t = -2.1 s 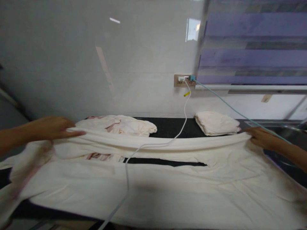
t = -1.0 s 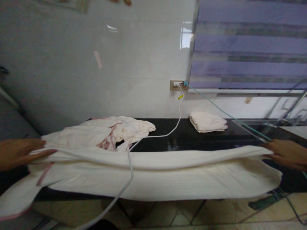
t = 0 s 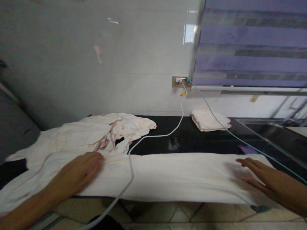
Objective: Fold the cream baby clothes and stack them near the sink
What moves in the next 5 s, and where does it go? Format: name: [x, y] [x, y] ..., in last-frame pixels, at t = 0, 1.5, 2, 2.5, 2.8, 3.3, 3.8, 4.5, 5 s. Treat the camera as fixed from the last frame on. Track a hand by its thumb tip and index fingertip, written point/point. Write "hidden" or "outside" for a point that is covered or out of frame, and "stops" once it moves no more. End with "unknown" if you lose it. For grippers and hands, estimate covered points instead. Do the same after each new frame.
cream pants with pink trim: [156, 177] [154, 168] [150, 168] [162, 165] [166, 165] [170, 164] [170, 165] [160, 169] [154, 170]
right hand: [246, 181]/[237, 165] [216, 166]/[211, 152] [255, 167]/[256, 159] unknown

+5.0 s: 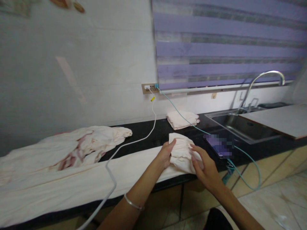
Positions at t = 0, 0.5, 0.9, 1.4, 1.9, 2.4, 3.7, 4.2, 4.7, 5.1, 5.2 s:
cream pants with pink trim: [120, 176] [119, 176] [118, 177] [119, 175] [126, 170] [126, 170] [126, 169] [127, 169] [126, 169] [128, 169] [128, 171]
left hand: [180, 140]/[183, 143] [157, 150]/[161, 150] [153, 152]/[157, 150] [165, 156]/[165, 149] [186, 152]/[184, 146] [185, 155]/[184, 148] [184, 156]/[184, 149] [185, 156]/[184, 149] [183, 157]/[183, 149] [173, 155]/[172, 144] [166, 157]/[166, 149]
right hand: [193, 161]/[190, 150] [172, 162]/[166, 152] [162, 164]/[159, 153] [163, 167]/[162, 152] [187, 157]/[191, 147] [195, 154]/[199, 144] [187, 150]/[191, 141] [196, 150]/[200, 143] [186, 148]/[188, 139] [178, 149]/[176, 144] [178, 151]/[176, 143]

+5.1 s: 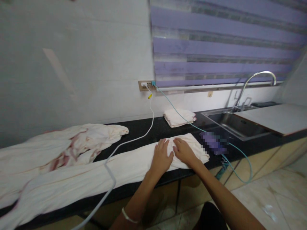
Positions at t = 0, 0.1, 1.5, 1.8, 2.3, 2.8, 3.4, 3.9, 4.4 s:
cream pants with pink trim: [125, 167] [124, 169] [135, 166] stops
left hand: [170, 152]/[169, 141] [163, 154]/[162, 146] [119, 159]/[122, 152] [110, 184]/[114, 177] [108, 205]/[111, 195] [127, 202]/[128, 186] [129, 201]/[128, 187] [128, 200]/[128, 187] [125, 202]/[127, 188]
right hand: [174, 147]/[173, 141] [174, 148]/[173, 141] [156, 150]/[154, 147] [162, 159]/[157, 155] [170, 183]/[168, 174] [171, 187]/[169, 175] [171, 187]/[168, 175] [170, 186]/[168, 174] [173, 189]/[169, 178]

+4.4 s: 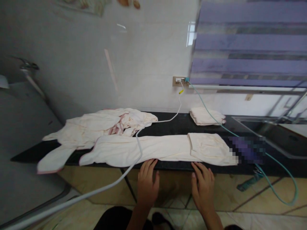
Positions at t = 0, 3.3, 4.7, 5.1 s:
left hand: [155, 171]/[157, 161] [170, 131]/[184, 133] [206, 151]/[197, 139] [196, 138]/[194, 138]
right hand: [196, 176]/[193, 165] [205, 139]/[206, 135] stops

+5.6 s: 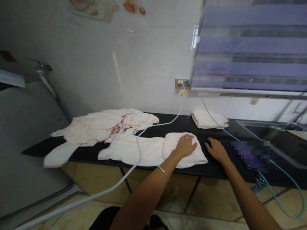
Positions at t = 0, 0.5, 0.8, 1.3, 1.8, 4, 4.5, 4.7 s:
cream pants with pink trim: [157, 151] [158, 152] [160, 152] [181, 152] [196, 149] [176, 151] [180, 151] [181, 151]
left hand: [196, 143]/[194, 137] [173, 148]/[171, 139] [177, 148]/[173, 139] [198, 150]/[191, 139] [201, 141]/[202, 138] [160, 137]/[156, 141] [163, 147]/[157, 145] [163, 143]/[161, 142]
right hand: [206, 144]/[207, 140] [208, 143]/[208, 142] [199, 140]/[203, 147] [215, 145]/[213, 141] unknown

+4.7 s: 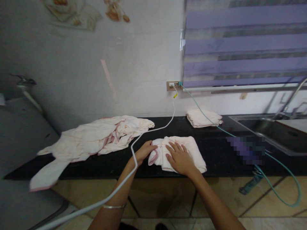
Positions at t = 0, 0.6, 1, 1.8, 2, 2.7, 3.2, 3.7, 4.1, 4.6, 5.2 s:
cream pants with pink trim: [178, 154] [184, 154] [184, 153] [184, 154] [185, 154] [184, 154] [184, 154] [184, 154] [184, 161] [185, 161] [177, 154]
left hand: [159, 147]/[157, 146] [172, 142]/[172, 141] [184, 155]/[186, 152] [171, 156]/[170, 159] [174, 162]/[175, 163] [172, 173]/[176, 164] [165, 148]/[167, 143] [161, 149]/[164, 149] [159, 153]/[164, 151] [160, 151]/[165, 151] [155, 139]/[160, 138]
right hand: [168, 155]/[166, 146] [170, 159]/[168, 145] [185, 144]/[180, 140] [176, 150]/[173, 148] [177, 151]/[170, 145] [172, 152]/[170, 146] [164, 179]/[166, 155] [165, 179]/[168, 152] [176, 177]/[168, 162] [181, 177]/[169, 160] [185, 150]/[178, 145]

